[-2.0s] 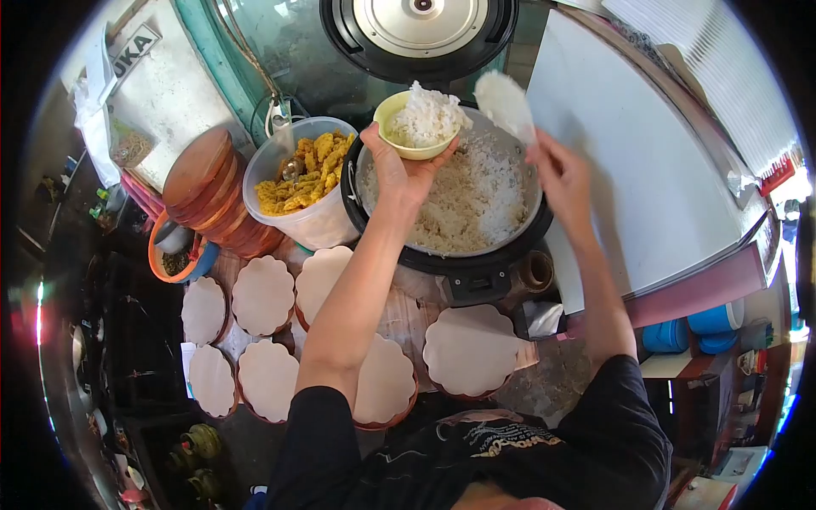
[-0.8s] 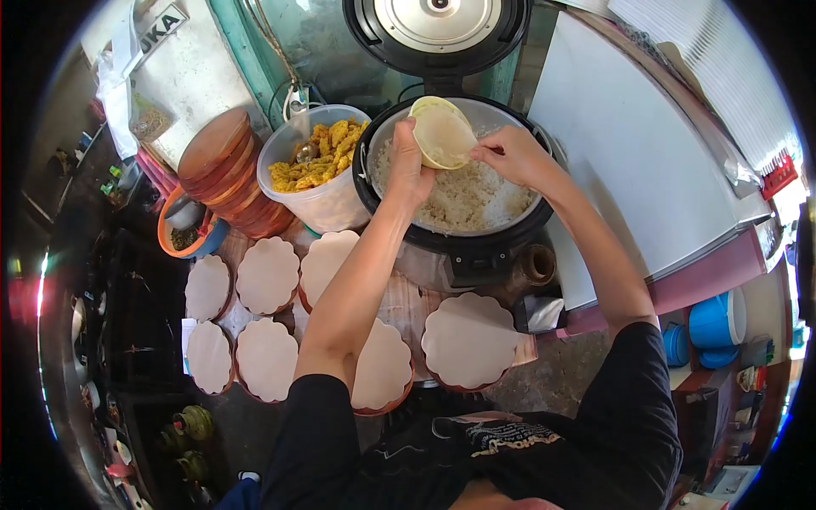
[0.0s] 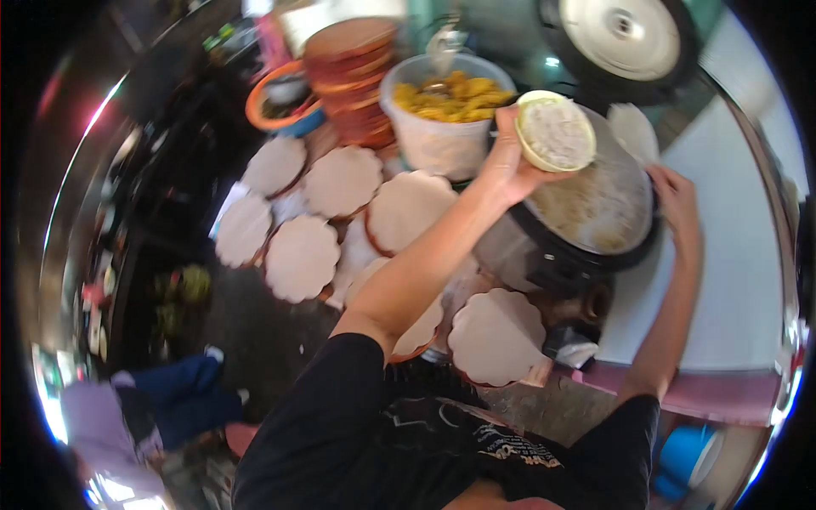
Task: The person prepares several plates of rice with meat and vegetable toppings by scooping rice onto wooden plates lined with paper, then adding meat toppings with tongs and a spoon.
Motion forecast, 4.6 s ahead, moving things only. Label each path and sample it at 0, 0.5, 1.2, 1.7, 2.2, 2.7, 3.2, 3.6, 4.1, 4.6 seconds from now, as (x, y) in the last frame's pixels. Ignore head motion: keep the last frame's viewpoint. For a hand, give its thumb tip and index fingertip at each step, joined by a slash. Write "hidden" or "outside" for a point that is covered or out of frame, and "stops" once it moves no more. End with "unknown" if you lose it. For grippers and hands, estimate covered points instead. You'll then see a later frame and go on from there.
small light green bowl: (555, 133) (270, 170) (263, 152) (274, 105) (393, 125) (490, 105) (565, 136) (590, 150) (546, 114) (519, 100)
white plastic rice paddle: (634, 135) (610, 162) (627, 164) (598, 173) (592, 208) (566, 213) (625, 153) (607, 124) (565, 186) (556, 209)
left hand: (503, 100)/(551, 107) (250, 173)/(270, 158) (272, 154)/(256, 142) (271, 105)/(252, 97) (374, 121)/(365, 106) (445, 86)/(471, 83) (556, 98)/(569, 117) (568, 106)/(596, 130) (519, 73)/(546, 98) (481, 62)/(524, 87)
right hand: (649, 170)/(647, 171) (626, 190)/(630, 198) (636, 192)/(647, 197) (620, 181)/(621, 181) (600, 206)/(603, 208) (569, 215)/(572, 217) (651, 174)/(646, 174) (639, 165)/(636, 142) (585, 187)/(577, 181) (559, 212)/(560, 215)

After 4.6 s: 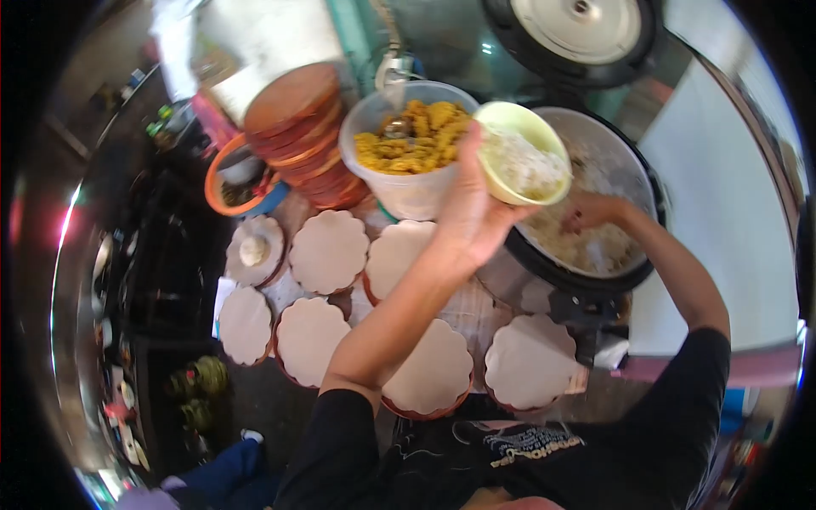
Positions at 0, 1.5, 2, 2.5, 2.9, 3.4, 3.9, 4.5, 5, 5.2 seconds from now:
small light green bowl: (520, 154) (445, 225) (545, 163) (591, 165) (596, 151) (592, 121) (607, 148) (597, 153) (573, 147) (566, 136)
white plastic rice paddle: (561, 229) hidden hidden (607, 129) (620, 142) (666, 160) (613, 144) (601, 155) (611, 122) (612, 123)
left hand: (469, 120)/(517, 130) (392, 202)/(418, 179) (495, 135)/(504, 137) (548, 140)/(548, 147) (561, 122)/(595, 121) (563, 98)/(590, 101) (590, 106)/(608, 124) (583, 115)/(600, 129) (554, 109)/(576, 123) (543, 100)/(567, 111)
right hand: (565, 233)/(566, 234) (492, 191)/(487, 183) (567, 178)/(559, 162) (640, 174)/(636, 152) (646, 202)/(649, 167) (672, 207)/(679, 182) (639, 166)/(638, 161) (626, 176)/(623, 170) (637, 156)/(635, 149) (636, 156)/(633, 153)

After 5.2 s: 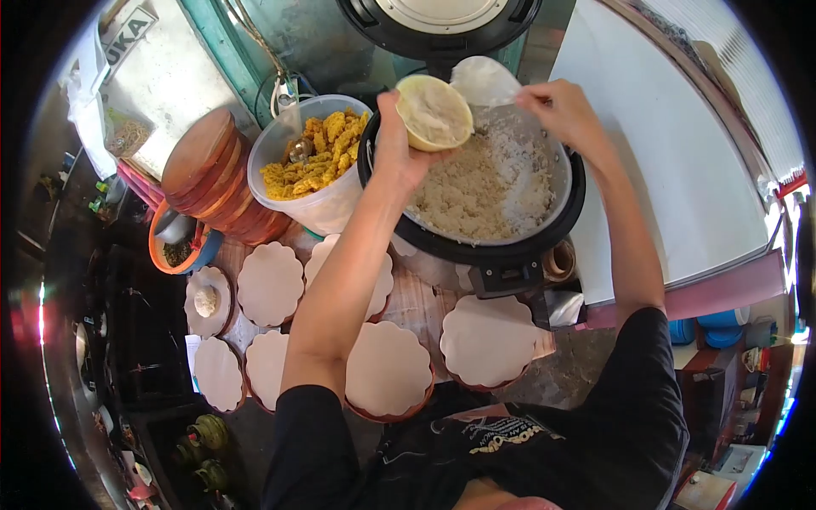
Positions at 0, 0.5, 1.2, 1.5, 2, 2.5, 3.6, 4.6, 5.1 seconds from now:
small light green bowl: (432, 113) (403, 120) (401, 116) (426, 120) (436, 120) (412, 116) (264, 280) (240, 269) (308, 220)
white plastic rice paddle: (486, 83) (481, 192) (487, 127) (440, 97) (441, 124) (476, 105) (474, 164) (508, 157) (522, 197)
left hand: (394, 87)/(432, 87) (356, 93)/(399, 92) (359, 93)/(399, 92) (378, 101)/(419, 94) (393, 104)/(428, 96) (363, 109)/(396, 91) (271, 280)/(251, 270) (234, 279)/(212, 276) (272, 248)/(283, 215)
right hand: (519, 108)/(517, 106) (500, 175)/(506, 173) (527, 125)/(520, 125) (498, 104)/(488, 89) (471, 140)/(480, 144) (511, 123)/(515, 121) (497, 177)/(510, 179) (533, 142)/(534, 140) (532, 187)/(537, 186)

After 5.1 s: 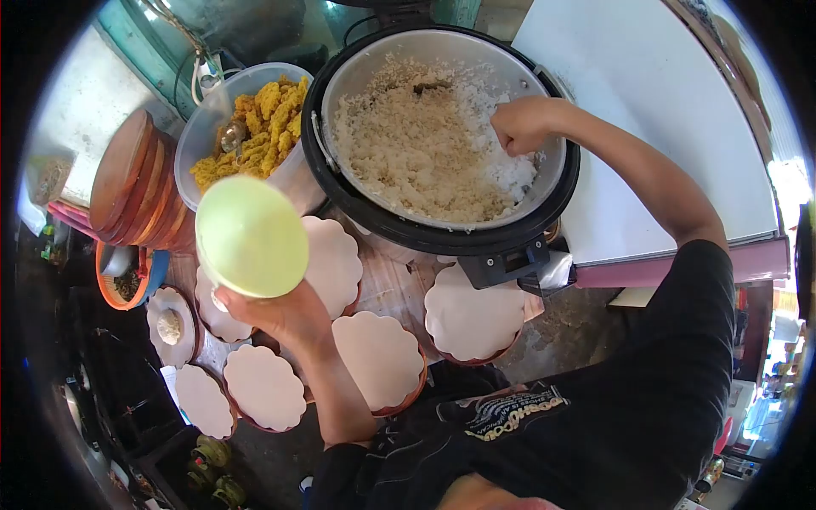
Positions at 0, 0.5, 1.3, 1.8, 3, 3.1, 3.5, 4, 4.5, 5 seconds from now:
small light green bowl: (251, 238) (344, 95) (418, 88) (312, 100) (396, 88) (418, 88) (444, 69) (447, 37) (471, 53) (447, 53)
white plastic rice paddle: (507, 159) (483, 118) (477, 125) (486, 162) (493, 42) (476, 20) (487, 48) (520, 5) (477, 44) (459, 69)
left hand: (214, 293)/(218, 239) (284, 81)/(329, 71) (371, 43)/(416, 57) (240, 62)/(311, 57) (339, 52)/(391, 60) (356, 60)/(412, 58) (385, 43)/(440, 35) (396, 8)/(442, 17) (430, 11)/(465, 26) (419, 15)/(439, 28)
right hand: (519, 148)/(523, 145) (526, 101)/(517, 101) (499, 117)/(500, 113) (495, 153)/(504, 150) (546, 57)/(542, 55) (539, 52)/(526, 31) (542, 108)/(538, 65) (565, 50)/(551, 42) (525, 63)/(525, 61) (502, 95)/(501, 96)

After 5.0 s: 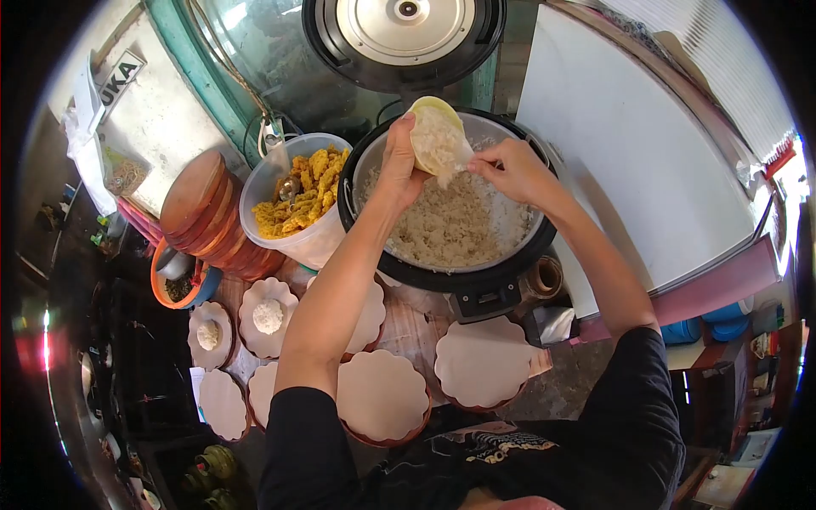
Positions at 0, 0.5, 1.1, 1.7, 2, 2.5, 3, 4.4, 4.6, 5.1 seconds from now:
small light green bowl: (435, 136) (432, 143) (429, 152) (286, 209) (224, 333) (250, 379) (266, 387) (267, 395) (274, 383) (321, 307)
white plastic rice paddle: (446, 148) (467, 117) (456, 131) (480, 226) stops
right hand: (474, 165)/(477, 166) (497, 138)/(499, 138) (487, 149)/(489, 148) (500, 167)/(499, 156) (333, 313)/(329, 309) (319, 329)/(316, 326) (315, 251)/(303, 235) (375, 315)/(382, 310) (374, 316)/(385, 300) (403, 368)/(404, 354)

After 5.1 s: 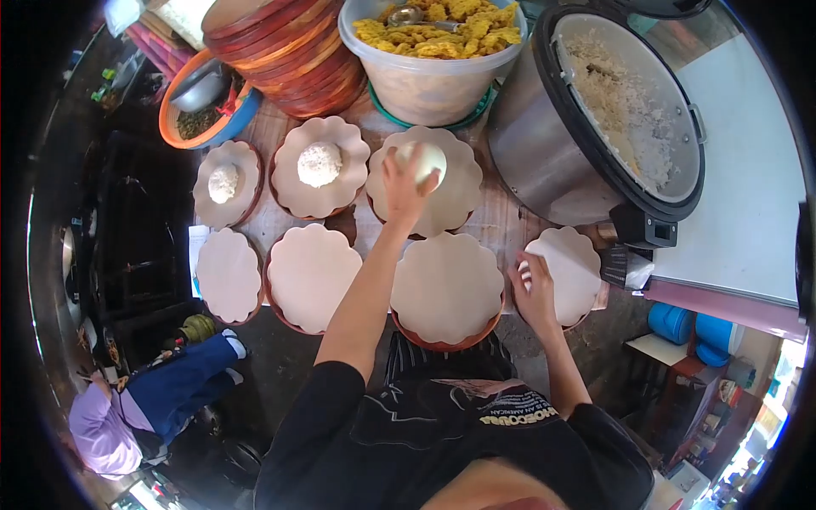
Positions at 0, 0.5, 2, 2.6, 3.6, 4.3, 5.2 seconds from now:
small light green bowl: (422, 166) (397, 118) (647, 62) (661, 74) (657, 67) (651, 65) (670, 76)
white plastic rice paddle: (620, 143) (620, 143) (657, 115) (659, 88) hidden (660, 86) (677, 60)
left hand: (434, 177)/(418, 149) (416, 134)/(366, 106) (655, 30)/(639, 41) (653, 30)/(653, 54) (624, 10)/(650, 42) (647, 23)/(632, 34) (652, 41)/(670, 49)
right hand: (513, 270)/(519, 252) (680, 155)/(678, 150) (702, 130)/(694, 126) (701, 106)/(695, 99) (621, 138)/(614, 136) (702, 115)/(696, 118) (718, 125)/(726, 100)

